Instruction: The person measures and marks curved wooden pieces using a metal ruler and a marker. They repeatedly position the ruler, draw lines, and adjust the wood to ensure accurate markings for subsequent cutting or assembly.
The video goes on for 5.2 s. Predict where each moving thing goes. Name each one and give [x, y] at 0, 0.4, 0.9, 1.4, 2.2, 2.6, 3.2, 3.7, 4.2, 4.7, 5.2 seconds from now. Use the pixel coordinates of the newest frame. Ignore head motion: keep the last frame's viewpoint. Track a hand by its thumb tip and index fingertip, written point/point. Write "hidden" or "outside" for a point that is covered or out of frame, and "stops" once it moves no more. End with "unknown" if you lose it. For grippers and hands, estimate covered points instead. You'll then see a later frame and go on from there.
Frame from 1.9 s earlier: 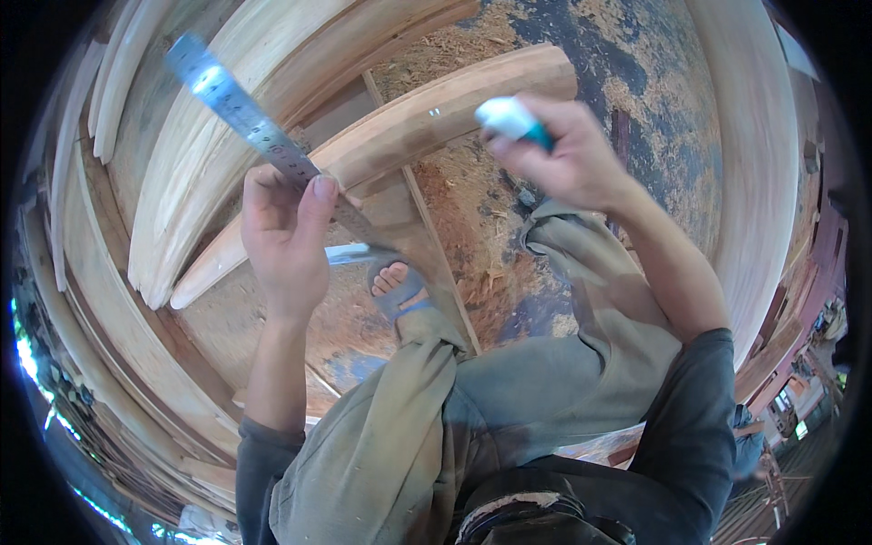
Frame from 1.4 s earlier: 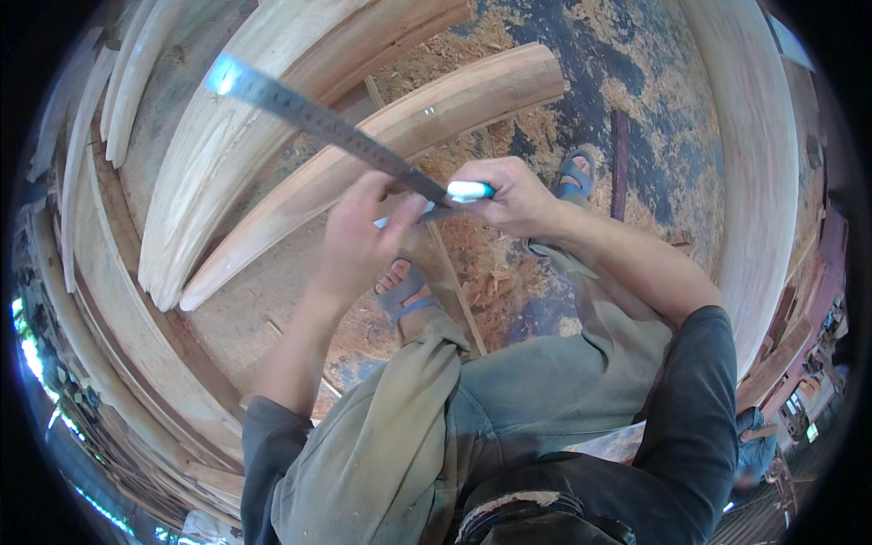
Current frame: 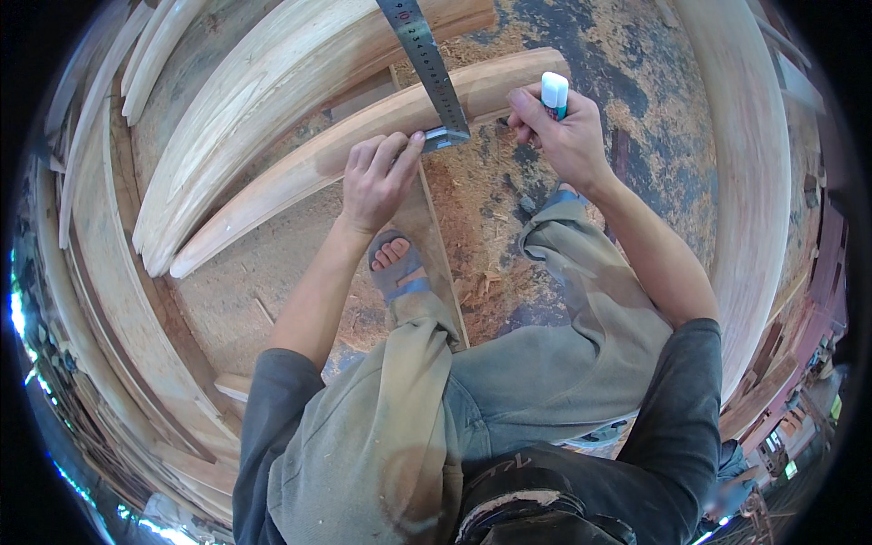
metal try square ruler: [436, 79] [413, 76] [415, 74] [429, 71] [407, 70] [412, 85] [271, 100] [432, 193] [435, 242] [453, 236] [450, 233]
blue and white marker pen: [555, 97] [553, 105] [546, 104] [593, 77] [555, 61] [558, 71] [571, 127] [572, 127] [477, 201] [492, 181] [548, 125]
curved tapered wooden piece: [352, 140] [352, 140] [352, 140] [336, 154] [343, 147] [351, 149] [370, 184] [361, 190] [366, 194] [366, 194] [359, 196]
left hand: [412, 156]/[420, 135] [408, 152]/[414, 131] [409, 152]/[416, 130] [412, 153]/[420, 128] [399, 168]/[398, 137] [405, 182]/[403, 152] [301, 186]/[277, 147] [333, 108]/[351, 110] [405, 139]/[408, 141] [408, 163]/[416, 146] [410, 161]/[418, 145]
right hand: [510, 98]/[506, 104] [511, 104]/[508, 113] [506, 107]/[504, 116] [569, 69]/[559, 44] [514, 69]/[528, 39] [517, 79]/[531, 47] [533, 144]/[544, 106] [531, 146]/[539, 107] [468, 215]/[452, 211] [472, 199]/[455, 188] [502, 135]/[503, 114]

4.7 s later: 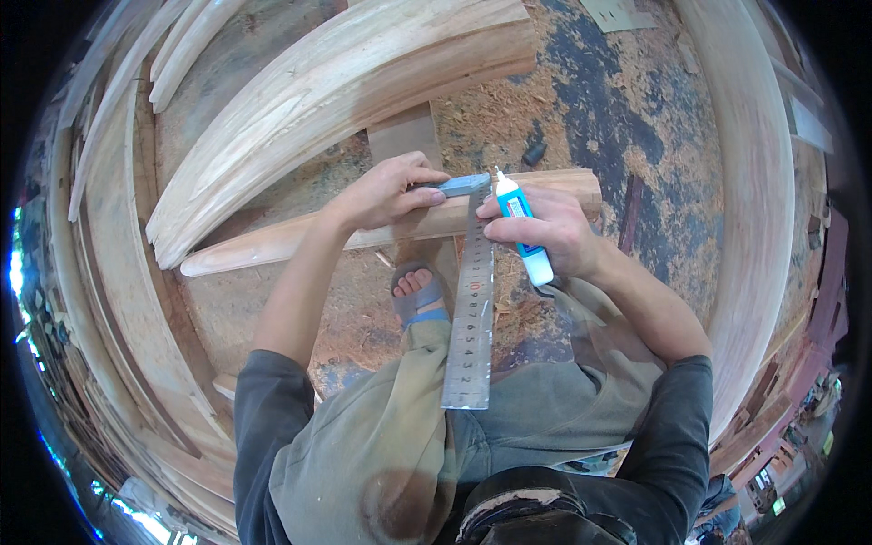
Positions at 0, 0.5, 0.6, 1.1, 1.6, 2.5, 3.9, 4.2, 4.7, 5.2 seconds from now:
metal try square ruler: [476, 272] [472, 270] [474, 269] [508, 229] [513, 227] [471, 260] [503, 277] stops
blue and white marker pen: [522, 229] [577, 181] [589, 168] [577, 154] [582, 147] [580, 151] [536, 168] [537, 174] stops
curved tapered wooden piece: [395, 225] [390, 225] [386, 224] [320, 225] [317, 232] [361, 226] [391, 224] stops
left hand: [441, 200]/[447, 182] [443, 198]/[449, 181] [442, 199]/[450, 184] [458, 197]/[464, 174] [460, 193]/[465, 171] [436, 199]/[442, 178] [448, 207]/[453, 188] stops
right hand: [501, 244]/[488, 233] [534, 186]/[537, 166] [553, 171]/[556, 148] [555, 145]/[542, 121] [561, 139]/[547, 120] [560, 145]/[542, 125] [499, 184]/[520, 186] [497, 190]/[518, 190] stops

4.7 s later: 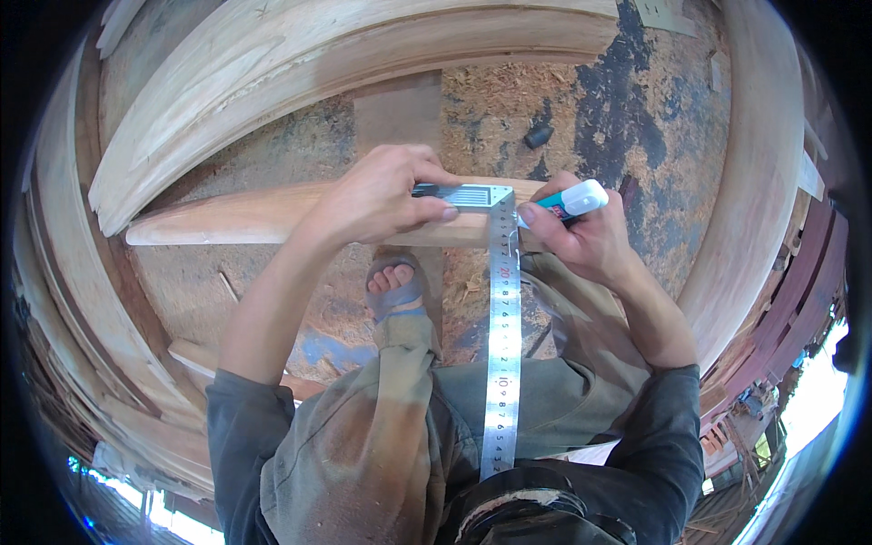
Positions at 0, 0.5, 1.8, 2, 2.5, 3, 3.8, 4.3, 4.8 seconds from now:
blue and white marker pen: [568, 203] [569, 205] [566, 175] [561, 171] [556, 168] [556, 168] [573, 171] [567, 187] [560, 190]
right hand: [518, 212]/[534, 206] [520, 215]/[534, 211] [521, 181]/[540, 193] [520, 178]/[540, 193] [518, 176]/[538, 193] [520, 173]/[536, 189] [527, 174]/[541, 186] [523, 194]/[534, 196] [520, 198]/[530, 195]

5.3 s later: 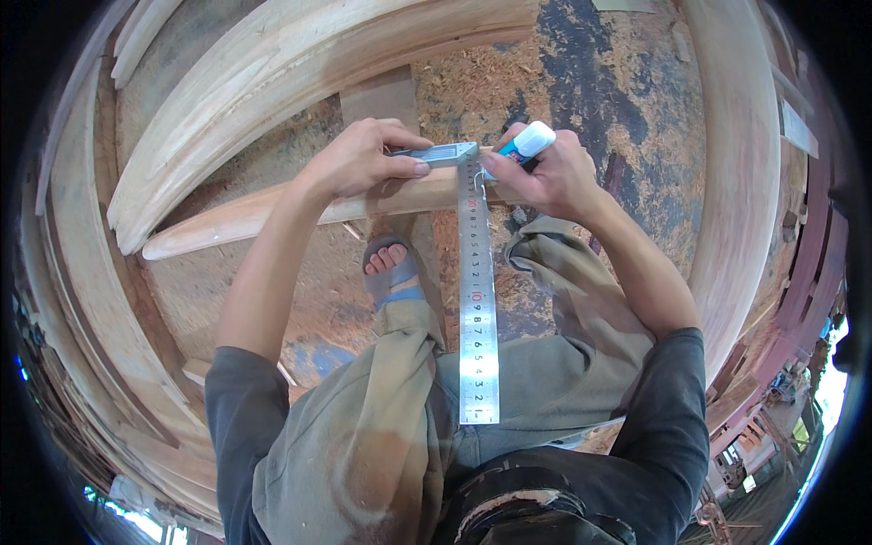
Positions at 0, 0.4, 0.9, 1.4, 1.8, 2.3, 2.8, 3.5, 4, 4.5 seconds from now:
metal try square ruler: [476, 252] [249, 140] [273, 153] [422, 245] [414, 135] [454, 110] [438, 85] [374, 41] [422, 68] [416, 61]
blue and white marker pen: [520, 149] [567, 146] [514, 154] [513, 151] [512, 149] [513, 147] [502, 106] [545, 109] [504, 113] [503, 118]
curved tapered wooden piece: [365, 195] [372, 187] [346, 193] [338, 189] [337, 187] [333, 186] [324, 162] [304, 130] stops
left hand: [422, 171]/[424, 149] [344, 159]/[356, 151] [379, 206]/[369, 205] [415, 214]/[434, 193] [418, 209]/[446, 191] [413, 208]/[446, 195] [417, 169]/[434, 148] [387, 122]/[394, 107] [405, 121]/[408, 110] [406, 124]/[411, 112]
right hand: [483, 166]/[498, 162] [523, 156]/[529, 130] [520, 201]/[504, 145] [519, 194]/[507, 144] [520, 193]/[506, 144] [523, 194]/[505, 141] [515, 161]/[492, 101] [522, 99]/[534, 60] [478, 117]/[484, 95] [475, 123]/[484, 101]

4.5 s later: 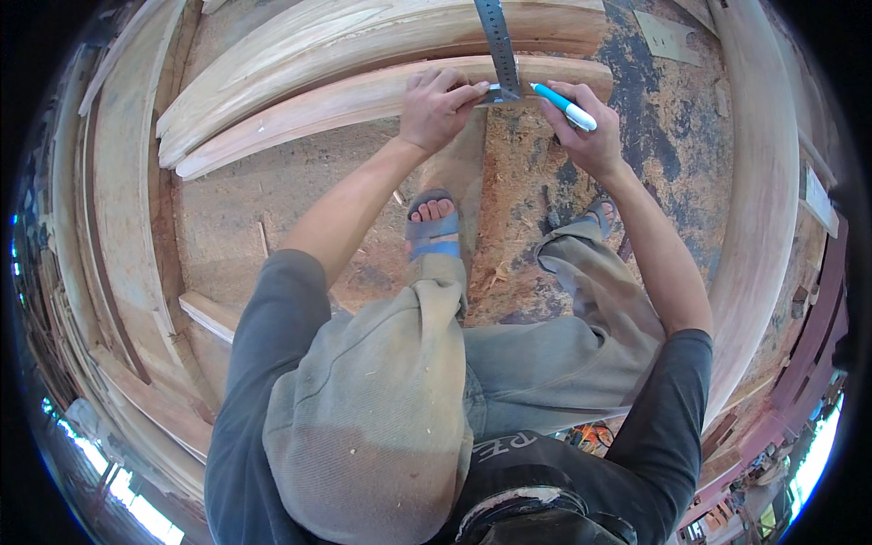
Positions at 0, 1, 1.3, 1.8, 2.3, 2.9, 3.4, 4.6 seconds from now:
blue and white marker pen: [564, 106] [535, 60] [539, 66] [577, 87] [553, 98] [541, 105] [540, 113] [544, 98]
right hand: [540, 104]/[551, 90] [508, 61]/[511, 45] [513, 64]/[516, 47] [553, 83]/[554, 66] [531, 95]/[541, 84] [531, 102]/[536, 89] [527, 109]/[536, 100] [526, 93]/[539, 86]

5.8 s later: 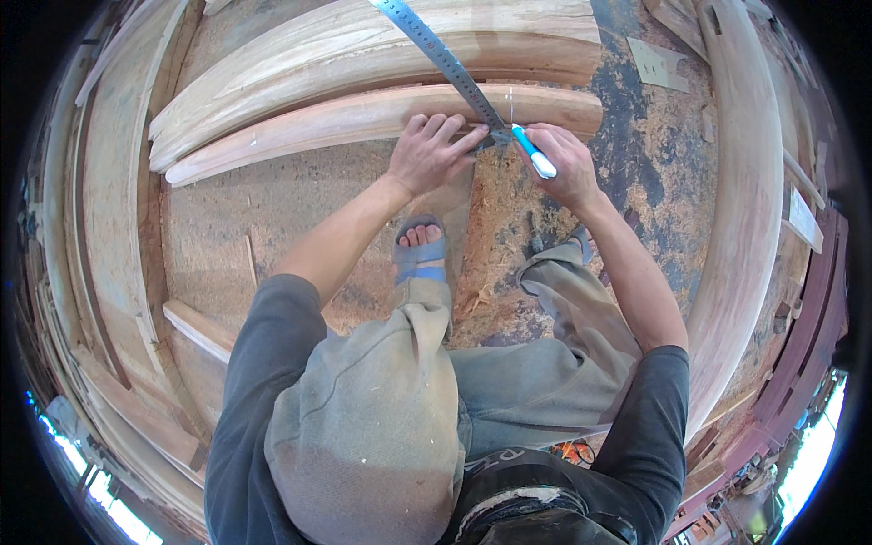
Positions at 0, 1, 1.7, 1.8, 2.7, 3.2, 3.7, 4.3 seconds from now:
metal try square ruler: [456, 75] [446, 75] [391, 56] [377, 79] [479, 176] [473, 202] [481, 204] [483, 202]
blue and white marker pen: [533, 151] [589, 116] [586, 176] [588, 183] [587, 186] [606, 154] [538, 169] [523, 180]
curved tapered wooden piece: [377, 114] [387, 114] [391, 158] [385, 163] [397, 166] [408, 155] [389, 155] [389, 155]
left hand: [469, 160]/[485, 130] [425, 133]/[421, 101] [274, 107]/[301, 114] [271, 114]/[302, 121] [455, 142]/[464, 110] [465, 164]/[474, 130] [475, 159]/[481, 126] [477, 156]/[482, 127]
right hand: [521, 148]/[525, 134] [569, 108]/[583, 93] [560, 172]/[570, 151] [563, 177]/[567, 162] [580, 154]/[572, 172] [583, 143]/[585, 127] [515, 168]/[520, 157] [507, 177]/[512, 163]

